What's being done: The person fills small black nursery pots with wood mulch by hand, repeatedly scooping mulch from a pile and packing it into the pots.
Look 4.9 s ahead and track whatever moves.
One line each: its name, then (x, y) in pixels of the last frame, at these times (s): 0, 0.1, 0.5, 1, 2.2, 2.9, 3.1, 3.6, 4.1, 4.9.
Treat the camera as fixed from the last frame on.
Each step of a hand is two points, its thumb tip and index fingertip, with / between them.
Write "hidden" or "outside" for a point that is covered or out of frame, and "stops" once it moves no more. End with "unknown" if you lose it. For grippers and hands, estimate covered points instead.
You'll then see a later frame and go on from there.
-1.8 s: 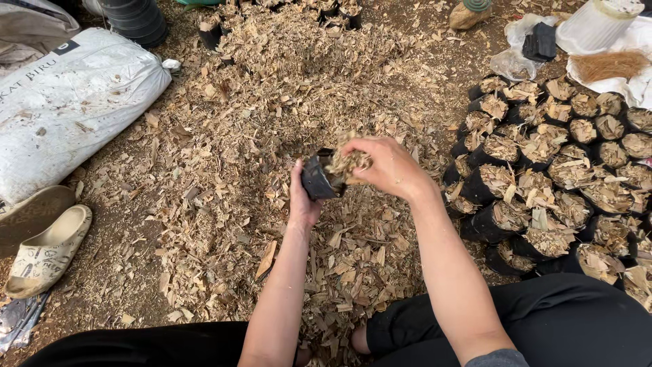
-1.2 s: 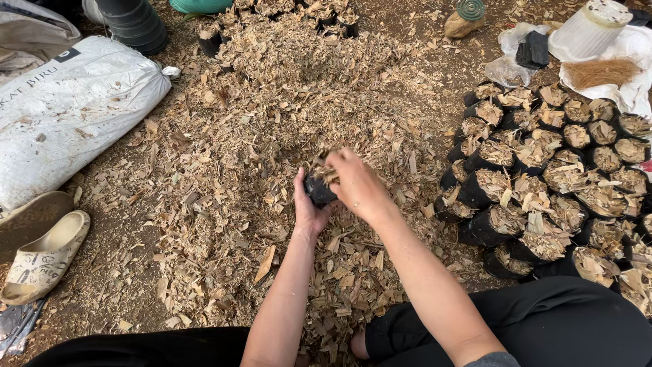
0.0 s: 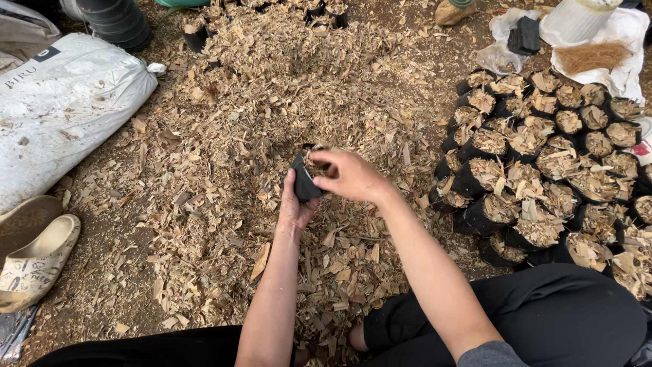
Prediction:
small black plastic nursery pot: (309, 175) (308, 177) (315, 176) (276, 171) (307, 179) (337, 188) (340, 193) (333, 195) (334, 195) (339, 199)
left hand: (293, 170)/(308, 169) (285, 169)/(307, 167) (287, 165)/(309, 162) (251, 175)/(270, 165) (280, 171)/(297, 170) (326, 173)/(321, 178) (337, 186)/(324, 189) (328, 190)/(326, 194) (314, 194)/(311, 187) (332, 204)/(317, 178)
right hand: (318, 185)/(311, 162) (322, 166)/(319, 156) (338, 164)/(340, 165) (323, 219)/(317, 187) (318, 160)/(316, 135) (355, 190)/(359, 183) (361, 185)/(365, 180) (339, 186)/(338, 176) (352, 171)/(341, 168) (350, 190)/(359, 196)

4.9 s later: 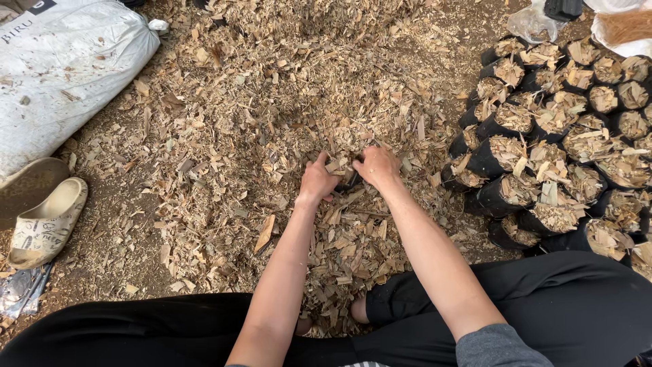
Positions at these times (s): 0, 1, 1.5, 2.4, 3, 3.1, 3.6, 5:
small black plastic nursery pot: (344, 172) (350, 172) (350, 170) (351, 173) (351, 171) (349, 171) (349, 127) (323, 136)
left hand: (337, 177)/(323, 149) (343, 178)/(330, 153) (353, 184)/(328, 152) (340, 177)/(335, 158) (338, 171)/(329, 163) (335, 167)/(327, 163) (311, 123)/(326, 132) (297, 128)/(323, 122)
right hand: (356, 164)/(365, 171) (360, 184)/(369, 190) (362, 151)/(361, 144) (360, 162)/(370, 161) (372, 171)/(371, 170) (370, 168)/(374, 171) (378, 127)/(372, 136) (332, 168)/(329, 154)

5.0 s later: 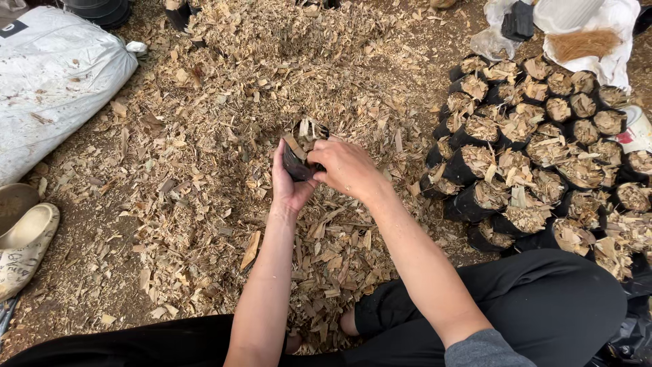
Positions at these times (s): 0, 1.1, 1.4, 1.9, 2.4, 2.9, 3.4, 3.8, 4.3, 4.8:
small black plastic nursery pot: (304, 151) (305, 154) (311, 153) (313, 151) (316, 147) (314, 149) (311, 158) (315, 158) (329, 171) (305, 160)
left hand: (278, 144)/(303, 138) (283, 138)/(311, 134) (290, 135)/(319, 138) (289, 135)/(321, 138) (292, 134)/(323, 131) (290, 137)/(319, 138) (286, 146)/(314, 139) (288, 149)/(319, 142) (304, 153)/(326, 151) (283, 146)/(302, 146)
right hand: (314, 183)/(311, 169) (310, 180)/(309, 171) (319, 167)/(333, 163) (324, 159)/(321, 153) (324, 137)/(336, 148) (323, 156)/(332, 169) (320, 145)/(320, 144) (324, 158)/(320, 157) (336, 157)/(337, 151) (328, 146)/(327, 140)

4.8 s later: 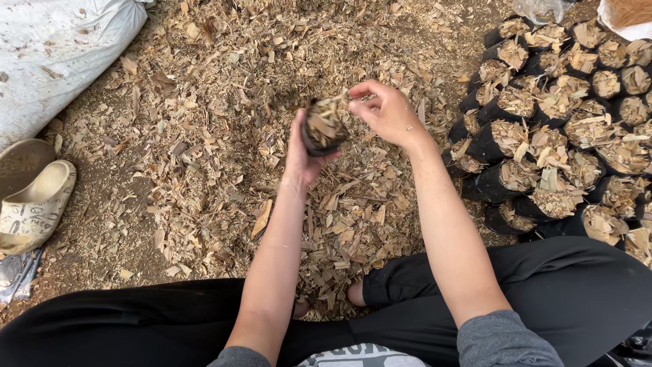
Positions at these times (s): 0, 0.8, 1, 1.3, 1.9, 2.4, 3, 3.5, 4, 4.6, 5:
small black plastic nursery pot: (324, 127) (295, 118) (305, 124) (321, 125) (321, 129) (322, 128) (321, 123) (334, 117) (419, 102) outside outside
left hand: (301, 110)/(321, 111) (263, 113)/(284, 105) (272, 115)/(290, 110) (291, 117)/(306, 115) (293, 119)/(317, 112) (293, 118)/(317, 109) (293, 114)/(318, 105) (300, 105)/(330, 98) (366, 103)/(381, 98) (349, 91)/(365, 96) (372, 101)/(382, 114)
right hand: (350, 113)/(349, 106) (346, 185)/(333, 165) (351, 179)/(335, 166) (360, 121)/(355, 111) (327, 124)/(323, 112) (331, 106)/(321, 108) (333, 111)/(326, 103) (350, 103)/(361, 110) (454, 84)/(447, 96) outside outside

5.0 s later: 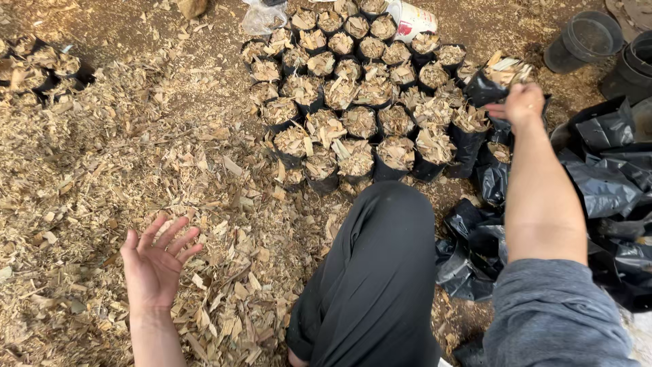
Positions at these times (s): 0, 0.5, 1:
small black plastic nursery pot: (497, 85) (467, 95) (467, 104)
left hand: (131, 227)/(167, 216) (149, 222)/(180, 216) (149, 222)/(181, 217)
right hand: (521, 86)/(512, 88) (489, 94)/(492, 101) (487, 105)/(491, 114)

